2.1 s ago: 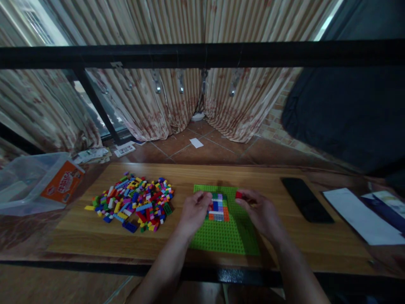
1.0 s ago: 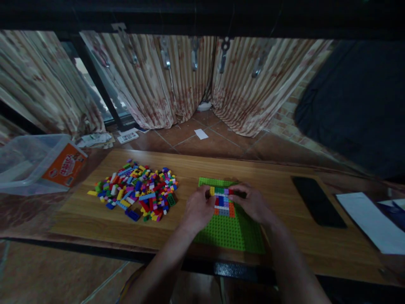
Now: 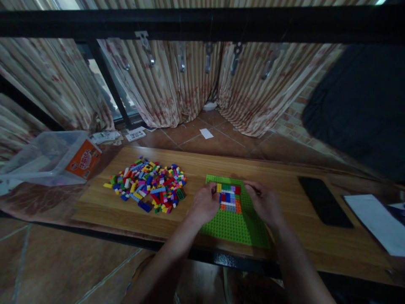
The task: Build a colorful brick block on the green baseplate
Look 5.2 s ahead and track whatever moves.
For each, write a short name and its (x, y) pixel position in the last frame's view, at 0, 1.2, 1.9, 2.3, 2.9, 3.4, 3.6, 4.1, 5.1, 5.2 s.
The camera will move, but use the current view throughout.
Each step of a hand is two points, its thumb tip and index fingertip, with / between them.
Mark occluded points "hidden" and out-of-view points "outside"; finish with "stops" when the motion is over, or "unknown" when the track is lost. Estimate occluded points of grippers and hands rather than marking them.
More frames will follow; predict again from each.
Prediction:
dark green brick: (180, 194) hidden (177, 197) (180, 192) (204, 190) (221, 191) (246, 188) (237, 195) stops
left hand: (216, 194)/(221, 190) (198, 181)/(202, 176) (172, 174)/(174, 170) (175, 175)/(177, 172) (205, 186)/(205, 188) (221, 192)/(219, 194) (216, 190)/(217, 194) (214, 191)/(217, 194) (210, 192)/(214, 195) (210, 192)/(214, 195)
right hand: (246, 186)/(242, 184) (227, 188)/(226, 183) (180, 201)/(175, 196) (185, 196)/(178, 190) (208, 188)/(208, 181) (223, 193)/(223, 185) (241, 189)/(242, 184) (236, 194)/(238, 190) stops

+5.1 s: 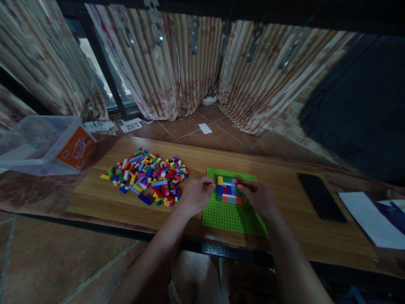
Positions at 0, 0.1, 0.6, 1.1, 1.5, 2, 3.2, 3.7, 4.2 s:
dark blue brick: (146, 199) (146, 199) (146, 199) (146, 199) (146, 199) (146, 199) hidden (165, 191) (253, 176)
left hand: (214, 186)/(218, 189) (214, 186)/(218, 188) (214, 187)/(218, 189) (211, 185)/(215, 188) (212, 186)/(216, 188) (200, 172)/(203, 180) (76, 163)/(86, 170) (105, 158)/(108, 164) (210, 179)/(212, 183)
right hand: (238, 185)/(239, 185) (237, 185)/(239, 185) (237, 186)/(238, 189) (242, 181)/(241, 190) (236, 186)/(239, 188) (249, 178)/(249, 186) (141, 206)/(138, 205) (163, 194)/(157, 187) (255, 181)/(253, 178)

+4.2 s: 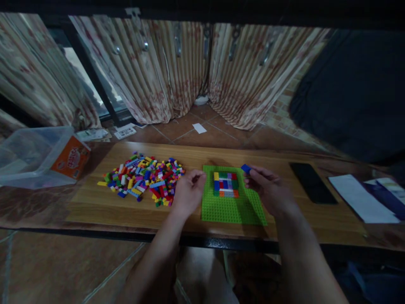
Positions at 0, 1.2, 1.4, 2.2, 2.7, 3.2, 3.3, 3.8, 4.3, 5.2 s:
dark blue brick: (246, 169) (233, 192) stops
left hand: (205, 176)/(208, 179) (228, 197)/(232, 190) (230, 196)/(232, 191) (230, 195)/(233, 195) (228, 195)/(232, 194) (233, 191)/(234, 192) (234, 192)/(234, 193) (232, 192)/(232, 194) (219, 177)/(222, 179) (147, 160)/(150, 157)
right hand: (248, 173)/(246, 170) (238, 192)/(237, 194) (239, 191)/(238, 194) (237, 191)/(239, 194) (237, 190)/(239, 194) (237, 189)/(238, 193) (237, 190)/(238, 194) (236, 189)/(238, 194) (242, 181)/(240, 192) (206, 195)/(206, 199)

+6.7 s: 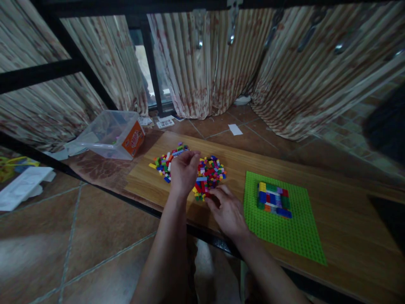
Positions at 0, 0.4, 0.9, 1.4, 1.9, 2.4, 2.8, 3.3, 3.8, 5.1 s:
small red brick: (208, 195) (217, 188) (239, 182) (286, 177) (298, 202) (292, 204) stops
left hand: (200, 155)/(203, 155) (212, 165)/(213, 171) (241, 186)/(241, 188) (234, 181)/(238, 183) (222, 183)/(227, 185) (240, 184)/(242, 186) (277, 209)/(279, 208) (284, 216)/(285, 212) (285, 217)/(286, 209) (285, 219)/(281, 205)
right hand: (209, 197)/(206, 194) (219, 190)/(217, 189) (240, 187)/(237, 182) (293, 180)/(285, 178) (302, 202)/(297, 202) (293, 202)/(291, 208) (292, 201)/(289, 208) (291, 204)/(289, 209) (292, 205)/(290, 210) (295, 203)/(291, 204)

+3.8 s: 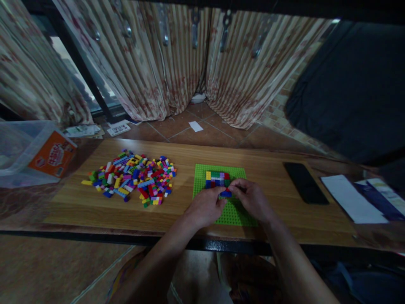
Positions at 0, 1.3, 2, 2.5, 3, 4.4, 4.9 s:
left hand: (226, 200)/(228, 193) (227, 202)/(225, 190) (227, 203)/(225, 190) (223, 198)/(224, 187) (192, 173)/(195, 168) (63, 164)/(73, 165) (21, 177)/(36, 181)
right hand: (230, 188)/(230, 192) (232, 185)/(231, 187) (230, 188)/(229, 188) (230, 182)/(230, 186) (224, 185)/(229, 189) (158, 202)/(155, 204) (137, 179)/(135, 174)

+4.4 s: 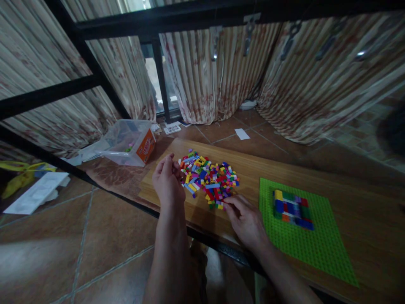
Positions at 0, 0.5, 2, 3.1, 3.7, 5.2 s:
left hand: (173, 155)/(175, 157) (147, 159)/(152, 163) (141, 162)/(143, 163) (128, 165)/(131, 166) (131, 164)/(133, 166) (234, 174)/(237, 173)
right hand: (227, 205)/(222, 205) (209, 178)/(206, 173) (206, 161)/(203, 160) (191, 174)/(186, 171) (224, 188)/(218, 187) (231, 176)/(226, 170)

